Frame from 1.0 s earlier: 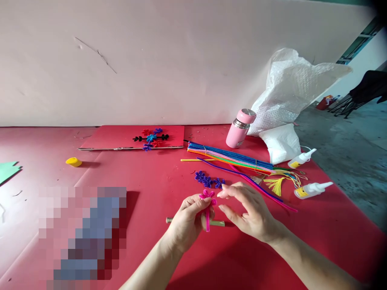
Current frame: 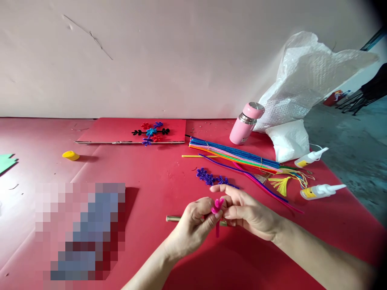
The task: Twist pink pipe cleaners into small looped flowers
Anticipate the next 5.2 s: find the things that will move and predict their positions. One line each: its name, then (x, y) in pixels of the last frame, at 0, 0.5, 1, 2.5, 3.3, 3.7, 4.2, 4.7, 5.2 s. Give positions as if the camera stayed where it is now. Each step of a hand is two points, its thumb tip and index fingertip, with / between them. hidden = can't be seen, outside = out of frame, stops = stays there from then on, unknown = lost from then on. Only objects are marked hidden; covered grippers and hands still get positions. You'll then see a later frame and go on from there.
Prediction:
pink pipe cleaner flower: (217, 207) (210, 196) (231, 200) (231, 211) (228, 200) stops
left hand: (221, 212)/(219, 227) (215, 199)/(216, 210) (231, 203)/(238, 213) (235, 219)/(234, 222) (229, 205)/(228, 209) (231, 206)/(228, 211) (231, 208)/(232, 213) (236, 211)/(231, 216) (232, 208)/(229, 213)
right hand: (224, 215)/(214, 192) (230, 195)/(222, 181) (238, 202)/(231, 179) (235, 212)/(227, 194) (239, 202)/(238, 184) (235, 203)/(236, 183) (238, 203)/(239, 185) (235, 202)/(238, 183) (236, 198)/(237, 183)

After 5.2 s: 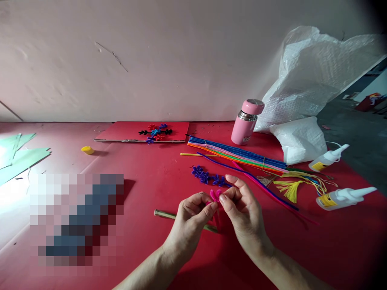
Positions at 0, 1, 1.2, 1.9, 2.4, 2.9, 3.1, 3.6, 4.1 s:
pink pipe cleaner flower: (216, 197) (216, 195) (216, 195) (216, 196) (218, 198) (207, 193) (207, 192) (200, 194) (202, 191)
left hand: (218, 203)/(216, 210) (213, 198)/(215, 207) (212, 197)/(215, 207) (214, 198)/(216, 215) (215, 200)/(218, 214) (212, 195)/(210, 210) (210, 194)/(207, 207) (209, 195)/(207, 208) (211, 192)/(207, 203)
right hand: (223, 193)/(228, 178) (225, 194)/(227, 179) (225, 193)/(226, 178) (222, 195)/(223, 182) (223, 194)/(224, 181) (221, 198)/(220, 184) (216, 206)/(216, 187) (219, 209)/(213, 192) (221, 213)/(210, 199)

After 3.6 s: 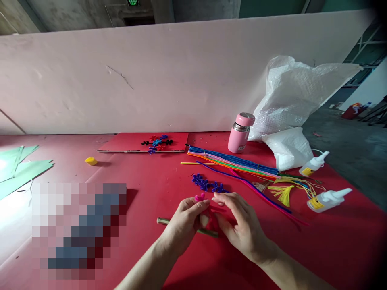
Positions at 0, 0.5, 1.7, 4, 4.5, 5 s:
pink pipe cleaner flower: (201, 199) (203, 196) (217, 232) (207, 222) (195, 205) (210, 224)
left hand: (210, 200)/(208, 212) (212, 197)/(208, 207) (209, 227)/(219, 237) (211, 221)/(213, 231) (206, 204)/(204, 220) (211, 224)/(216, 228)
right hand: (219, 213)/(213, 196) (221, 216)/(211, 202) (214, 212)/(206, 199) (215, 208)/(209, 194) (216, 220)/(214, 188) (216, 207)/(209, 195)

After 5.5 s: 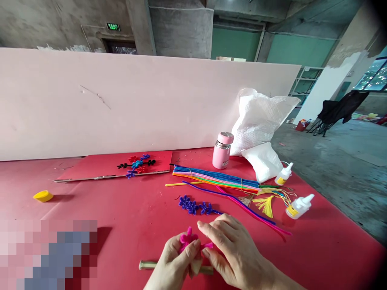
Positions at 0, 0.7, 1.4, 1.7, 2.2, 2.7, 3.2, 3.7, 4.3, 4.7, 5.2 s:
pink pipe cleaner flower: (189, 240) (187, 238) (201, 257) (186, 235) (190, 238) (192, 241) (190, 240) (188, 240) (206, 262) (186, 238) (190, 239)
left hand: (201, 236)/(195, 260) (198, 237)/(196, 254) (205, 252)/(209, 264) (196, 234)/(198, 254) (199, 237)/(198, 259) (203, 242)/(201, 260) (201, 240)/(199, 257) (200, 238)/(196, 262) (204, 259)/(214, 269) (195, 234)/(196, 256) (200, 238)/(199, 257)
right hand: (209, 251)/(198, 226) (209, 249)/(204, 212) (210, 235)/(205, 214) (210, 245)/(210, 207) (211, 251)/(199, 233) (209, 241)/(204, 214) (210, 248)/(205, 212) (213, 255)/(200, 234) (213, 238)/(205, 218) (210, 248)/(206, 218) (210, 240)/(205, 214)

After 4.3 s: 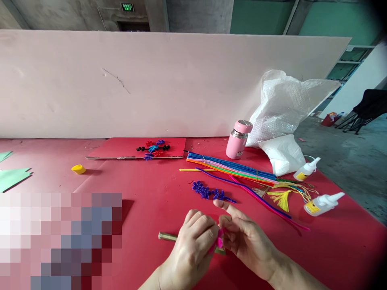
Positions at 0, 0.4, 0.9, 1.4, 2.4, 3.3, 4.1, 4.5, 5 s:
pink pipe cleaner flower: (219, 239) (200, 216) (204, 218) (200, 215) (206, 225) (202, 214) (197, 211) (197, 213) (201, 214)
left hand: (218, 236)/(227, 246) (209, 214)/(209, 233) (214, 218)/(213, 234) (210, 214)/(210, 232) (213, 224)/(216, 238) (213, 215)/(210, 233) (207, 211)/(209, 228) (208, 210)/(208, 230) (210, 217)/(210, 233)
right hand: (227, 220)/(218, 202) (223, 228)/(222, 201) (224, 221)/(219, 198) (222, 225)/(219, 199) (222, 224)/(232, 237) (220, 228)/(226, 241) (218, 229)/(212, 223) (221, 222)/(213, 217) (221, 221)/(226, 239)

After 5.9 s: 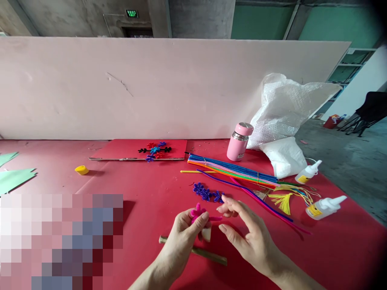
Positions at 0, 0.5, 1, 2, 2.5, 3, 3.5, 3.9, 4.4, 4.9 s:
pink pipe cleaner flower: (198, 213) (204, 219) (202, 215) (211, 206) (215, 212) (222, 221) (224, 222) (226, 230) (223, 221) (227, 216)
left hand: (208, 213)/(210, 230) (213, 221)/(212, 235) (212, 214)/(212, 232) (214, 219)/(219, 225) (213, 216)/(213, 231) (225, 228)/(222, 243) (226, 229)/(225, 247) (229, 239)/(229, 257) (225, 230)/(226, 251) (226, 227)/(228, 252)
right hand: (225, 224)/(224, 198) (222, 215)/(220, 201) (219, 229)/(218, 235) (218, 222)/(216, 241) (227, 215)/(220, 214) (225, 217)/(221, 225) (227, 212)/(222, 217) (225, 218)/(223, 225) (230, 213)/(222, 201) (225, 216)/(214, 211)

